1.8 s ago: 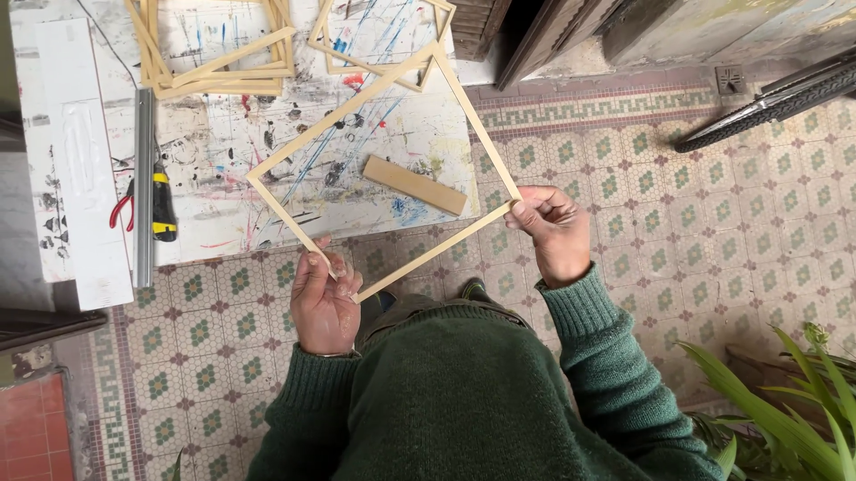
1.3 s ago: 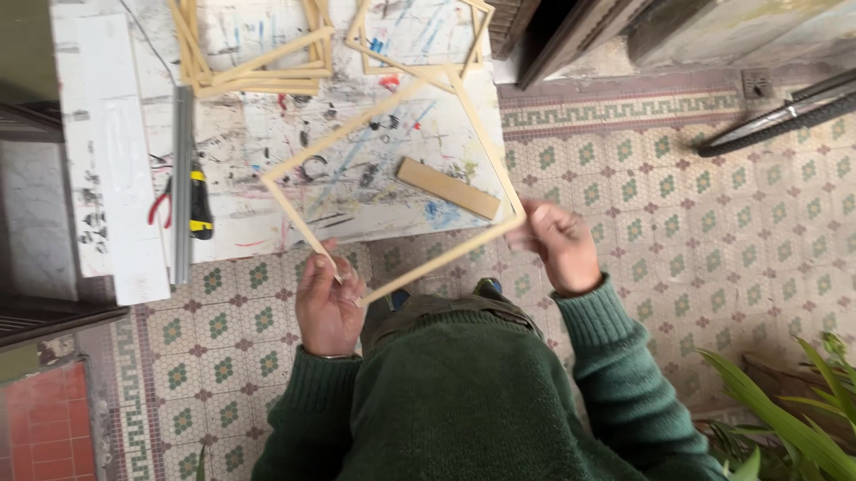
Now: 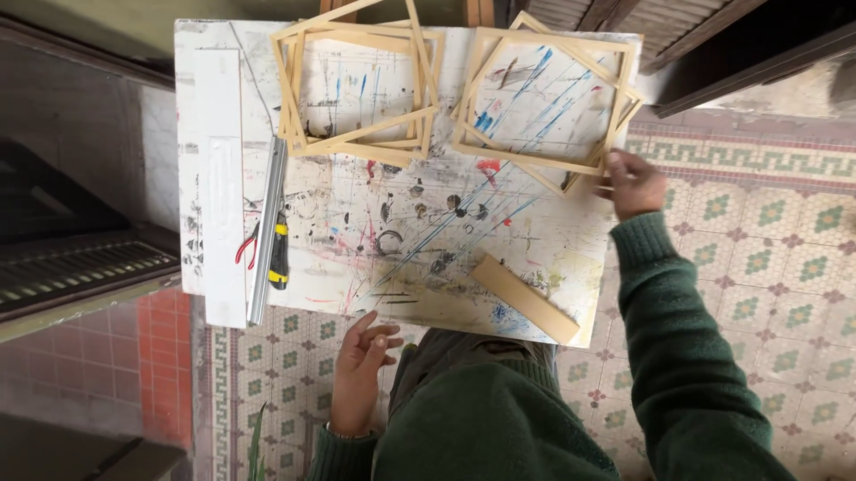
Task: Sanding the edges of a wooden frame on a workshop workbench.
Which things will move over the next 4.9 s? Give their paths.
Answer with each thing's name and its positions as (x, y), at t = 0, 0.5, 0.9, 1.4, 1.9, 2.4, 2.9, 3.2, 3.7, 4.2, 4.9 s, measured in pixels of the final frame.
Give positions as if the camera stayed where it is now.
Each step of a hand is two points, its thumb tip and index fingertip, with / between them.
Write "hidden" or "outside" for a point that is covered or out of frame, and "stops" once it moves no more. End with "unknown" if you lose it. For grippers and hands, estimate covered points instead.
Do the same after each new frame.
thin rectangular wooden frame: (546, 102) (543, 125) stops
thin rectangular wooden frame: (356, 73) (356, 73) (360, 83) (435, 317) (420, 395) (321, 422) (260, 413) (270, 423) outside outside outside
left hand: (378, 338)/(374, 313) (362, 207)/(361, 186) (361, 149)/(368, 137) (395, 367)/(399, 357) (322, 409)/(333, 377) (233, 437)/(241, 411) (197, 406)/(208, 381) (266, 401)/(282, 387) outside outside outside
right hand: (614, 156)/(611, 154) (599, 297)/(583, 328) (580, 403)/(546, 419) (538, 359)/(528, 330) (544, 414)/(527, 377) outside/(446, 461) outside/(359, 476) outside outside outside outside

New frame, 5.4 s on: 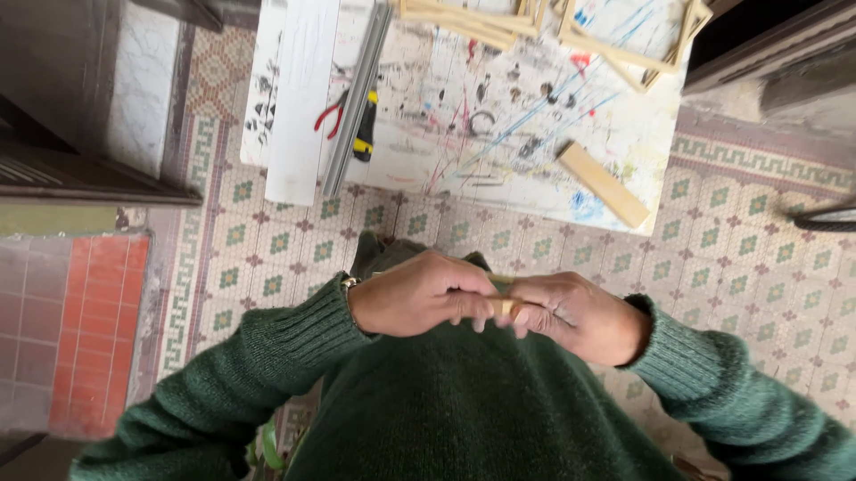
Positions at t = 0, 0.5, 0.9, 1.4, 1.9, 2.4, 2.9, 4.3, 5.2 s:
thin rectangular wooden frame: (492, 291) (536, 233) (535, 224) (495, 161) (402, 122) (236, 155) (129, 180) (271, 23) (296, 22)
left hand: (489, 312)/(498, 314) (493, 146)/(509, 174) (490, 134)/(503, 163) (418, 154)/(427, 149) (422, 280)/(418, 261) (284, 219)/(286, 210) (228, 223)/(212, 214) (334, 143)/(320, 127) (331, 135)/(321, 116)
right hand: (513, 320)/(509, 322) (526, 138)/(520, 189) (516, 126)/(527, 174) (538, 160)/(530, 147) (541, 122)/(525, 113) (355, 203)/(346, 193) (345, 112)/(344, 71) (464, 174)/(433, 142) (466, 168)/(431, 136)

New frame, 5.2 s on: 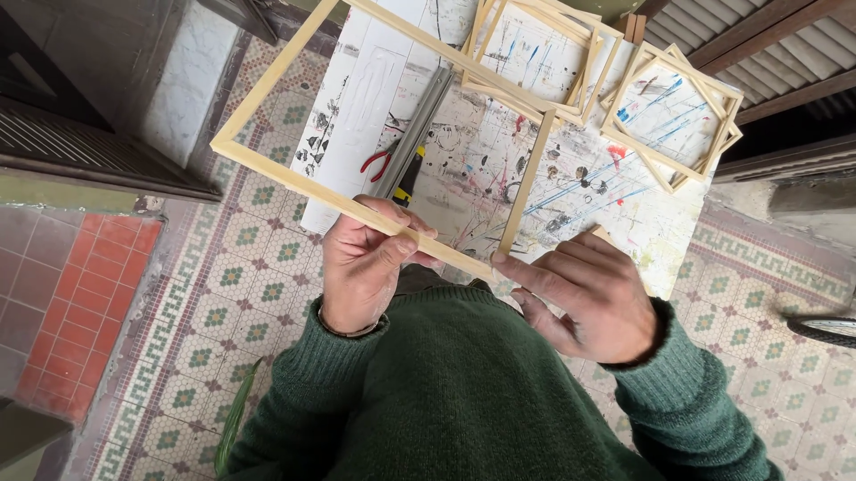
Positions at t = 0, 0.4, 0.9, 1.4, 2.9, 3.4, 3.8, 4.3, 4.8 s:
thin rectangular wooden frame: (396, 134) (381, 129) (385, 128) (390, 156) (438, 202) stops
left hand: (406, 237)/(401, 218) (396, 228)/(390, 211) (397, 224)/(392, 207) (391, 215)/(389, 204) (415, 226)/(413, 223) (415, 229)/(413, 226) (415, 229)/(414, 224) (413, 233)/(412, 226) (424, 236)/(417, 226)
right hand: (527, 290)/(503, 259) (532, 323)/(507, 310) (525, 306)/(526, 248) (559, 333)/(566, 268) (495, 309)/(524, 223) (501, 299)/(528, 227) (474, 326)/(469, 282) (524, 330)/(532, 242) (447, 384)/(434, 324)

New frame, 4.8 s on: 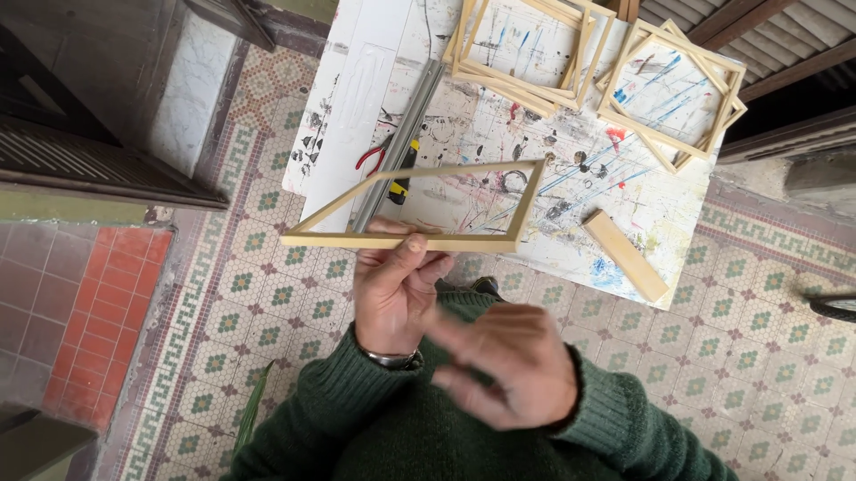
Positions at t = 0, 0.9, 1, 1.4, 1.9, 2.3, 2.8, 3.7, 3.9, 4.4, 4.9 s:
thin rectangular wooden frame: (428, 207) (428, 207) (429, 206) (422, 207) (406, 194) (394, 186) (445, 148) (457, 138) (420, 153) (184, 265) (169, 231)
left hand: (413, 239)/(405, 229) (401, 238)/(397, 231) (401, 237)/(398, 230) (403, 239)/(399, 232) (416, 249)/(406, 241) (401, 244)/(391, 234) (440, 278)/(426, 262) (405, 268)/(414, 229) (407, 258)/(406, 239) (248, 247)/(226, 239) (251, 260)/(232, 250)
right hand: (440, 387)/(422, 329) (511, 337)/(517, 237) (503, 337)/(518, 237) (491, 307)/(517, 233) (508, 246)/(581, 168) (534, 296)/(592, 214) (611, 218)/(563, 177) (515, 216)/(490, 190) (491, 213)/(465, 197) (413, 225)/(417, 194) (380, 168)/(374, 131)

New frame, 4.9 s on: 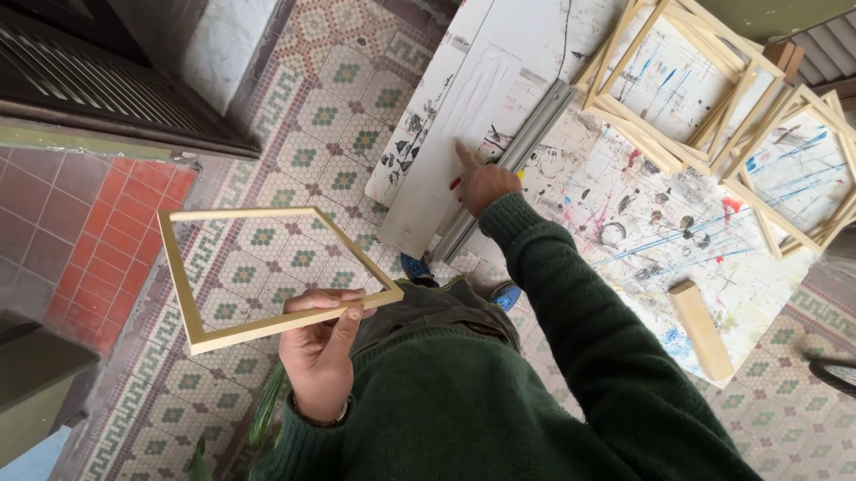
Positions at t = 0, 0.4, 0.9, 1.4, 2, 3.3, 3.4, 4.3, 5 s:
thin rectangular wooden frame: (270, 270) (297, 225) (470, 202) (567, 235) (596, 256) (554, 325) (556, 323) (535, 315) (549, 335)
left hand: (354, 312)/(337, 301) (361, 302)/(346, 290) (471, 332)/(456, 319) (536, 375)/(527, 365) (548, 378)/(549, 358) (566, 397)/(549, 382) (570, 401)/(551, 385) (571, 402)/(546, 388) (577, 408)/(558, 399)
right hand: (463, 184)/(464, 139) (486, 202)/(471, 174) (645, 399)/(580, 346) (689, 475)/(626, 398) outside/(646, 443) outside/(672, 401) outside/(670, 400) outside/(667, 390) outside/(670, 396)

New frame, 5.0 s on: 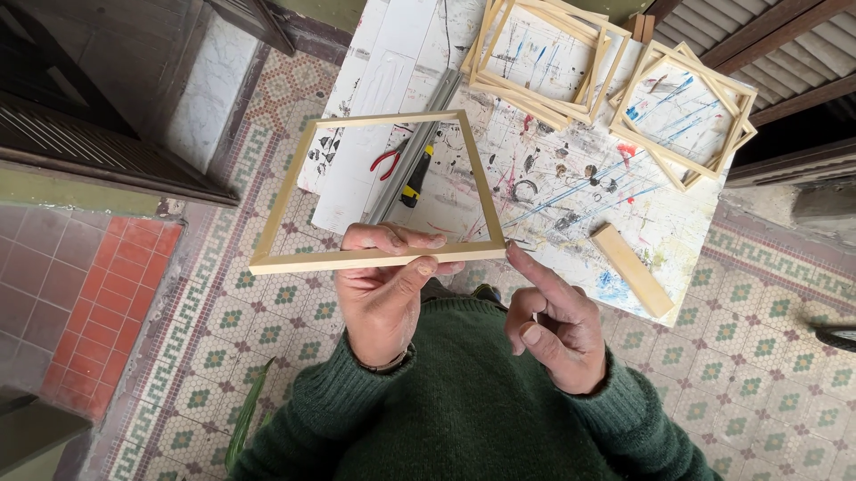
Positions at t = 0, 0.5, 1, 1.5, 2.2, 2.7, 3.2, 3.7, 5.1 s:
thin rectangular wooden frame: (383, 191) (412, 209) (391, 178) (395, 184) (404, 180) (409, 177) (400, 183) (407, 190) (410, 202)
left hand: (427, 260)/(401, 246) (420, 255)/(402, 238) (432, 263)/(410, 247) (429, 261)/(407, 243) (438, 272)/(417, 254) (441, 268)/(422, 256) (435, 264)/(415, 249) (433, 262)/(414, 245) (421, 248)/(408, 235)
right hand: (525, 329)/(517, 250) (504, 329)/(513, 260) (521, 346)/(526, 251) (522, 312)/(584, 212) (513, 315)/(584, 220) (505, 330)/(567, 247) (506, 285)/(582, 206) (544, 292)/(529, 181) (531, 333)/(523, 265)

